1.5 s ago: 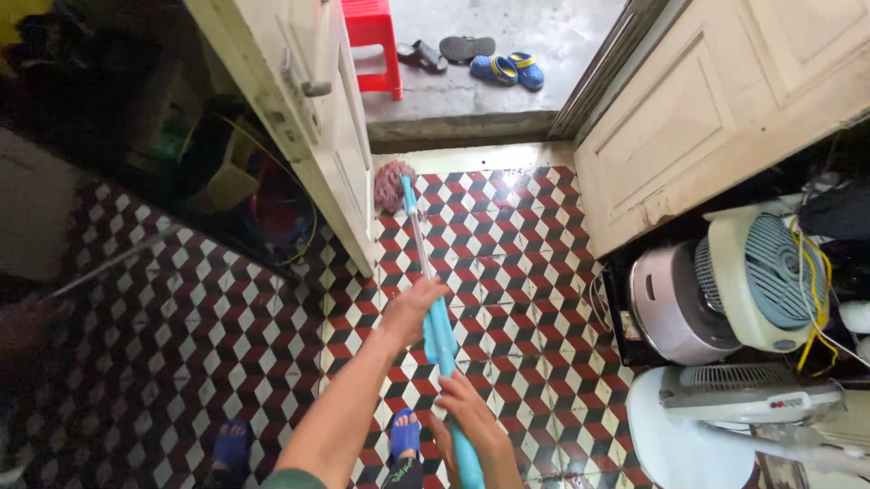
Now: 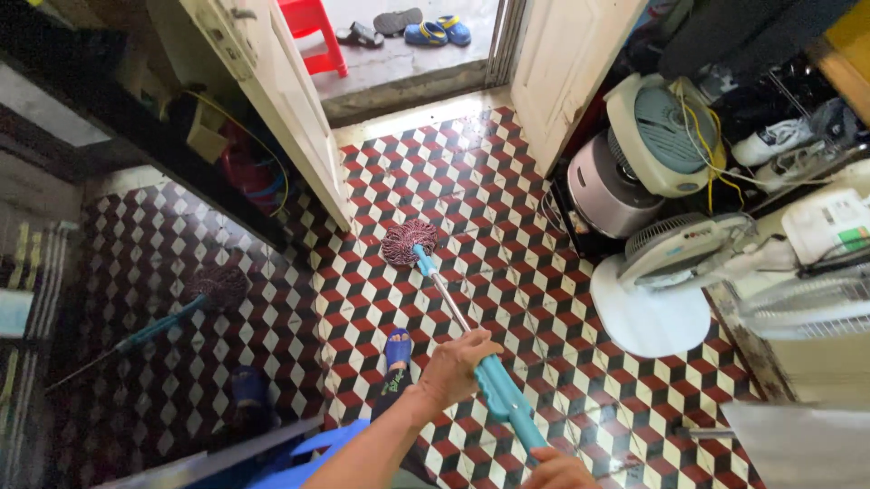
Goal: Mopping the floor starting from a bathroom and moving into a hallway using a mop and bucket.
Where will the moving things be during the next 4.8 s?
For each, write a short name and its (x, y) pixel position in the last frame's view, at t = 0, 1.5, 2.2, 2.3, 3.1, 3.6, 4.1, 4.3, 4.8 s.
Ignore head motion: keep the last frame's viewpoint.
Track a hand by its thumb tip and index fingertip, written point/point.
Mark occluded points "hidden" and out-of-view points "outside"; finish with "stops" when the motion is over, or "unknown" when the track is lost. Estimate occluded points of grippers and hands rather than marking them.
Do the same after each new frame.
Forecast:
turquoise-handled string mop: (459, 319) (492, 313) (519, 348) (513, 315) (485, 125) (572, 275) (648, 382) (605, 338) (512, 150)
left hand: (490, 365)/(499, 352) (514, 361)/(514, 337) (536, 401)/(542, 383) (526, 363)/(531, 342) (489, 138)/(474, 151) (589, 299)/(582, 306) (662, 405)/(687, 431) (622, 360)/(628, 374) (526, 164)/(528, 185)
right hand: (545, 474)/(532, 478) (529, 476)/outside outside (522, 479)/(520, 479) (508, 195)/(493, 177) (608, 307)/(605, 308) (697, 457)/(683, 429) (656, 415)/(648, 384) (524, 187)/(524, 179)

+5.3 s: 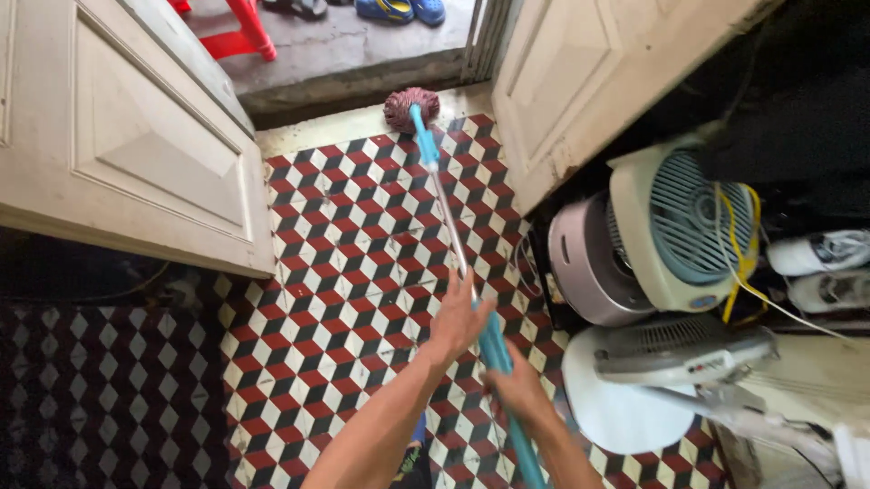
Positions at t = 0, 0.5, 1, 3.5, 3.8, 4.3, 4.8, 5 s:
turquoise-handled string mop: (461, 262) outside outside outside (523, 418) (502, 265) (475, 440) outside
left hand: (490, 299)/(468, 274) outside outside outside (552, 459)/(521, 409) (496, 319)/(502, 309) outside outside
right hand: (484, 381)/(495, 341) outside outside outside outside (524, 373)/(527, 355) outside outside

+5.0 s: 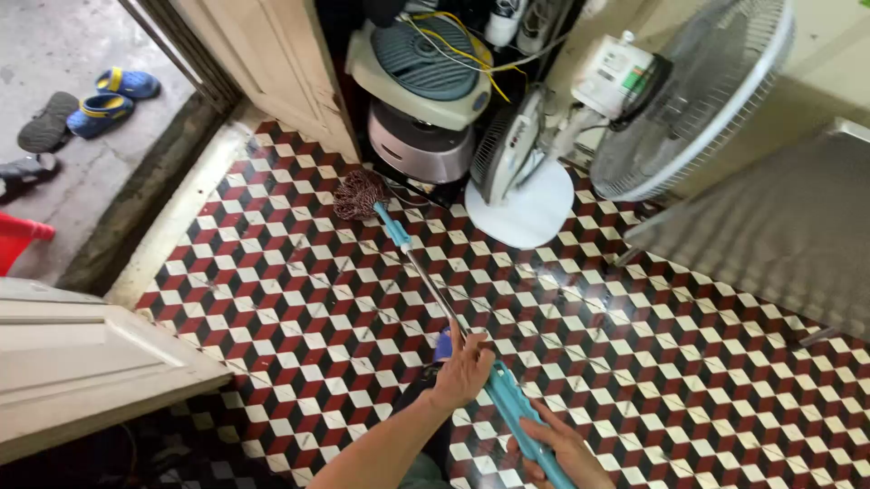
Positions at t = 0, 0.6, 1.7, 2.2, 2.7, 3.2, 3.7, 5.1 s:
turquoise-handled string mop: (449, 312) (571, 311) outside (667, 328) (566, 261) (736, 347) outside (697, 418)
left hand: (477, 351)/(486, 356) (619, 346)/(642, 339) outside (698, 327)/(658, 313) (580, 256)/(561, 250) (766, 339)/(719, 328) outside (804, 461)/(785, 406)
right hand: (521, 418)/(525, 404) (697, 417)/(672, 391) unknown

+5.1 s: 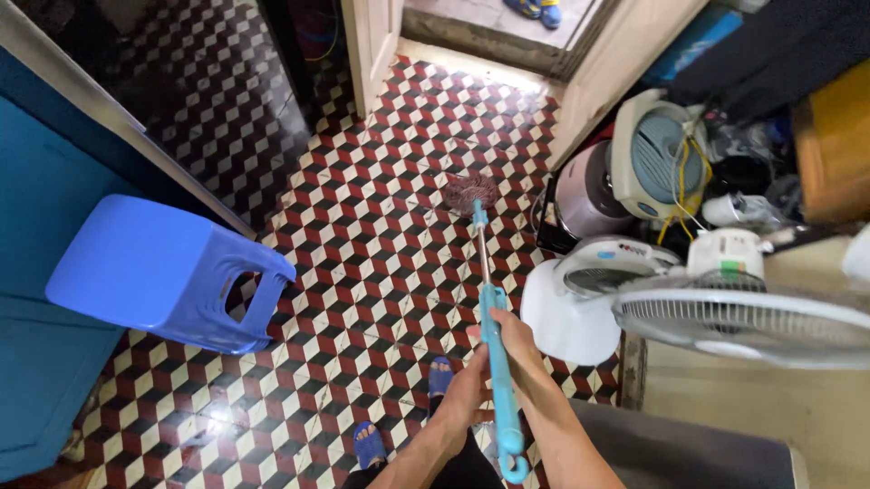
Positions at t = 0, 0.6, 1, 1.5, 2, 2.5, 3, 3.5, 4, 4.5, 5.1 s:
turquoise-handled string mop: (485, 274) (490, 226) (453, 276) outside outside (378, 435) (412, 254) (392, 275) (311, 454) outside (299, 304)
left hand: (483, 340)/(513, 357) (492, 277)/(499, 281) (439, 391)/(439, 394) outside outside outside (412, 304)/(396, 292) (381, 342)/(371, 331) outside outside (268, 386)/(276, 370)
right hand: (492, 312)/(489, 321) (478, 247)/(490, 245) (441, 310)/(454, 296) outside/(382, 485) outside (370, 438)/(391, 412) (405, 270)/(414, 259) (387, 297)/(403, 280) (308, 471)/(324, 452) outside (301, 326)/(306, 325)

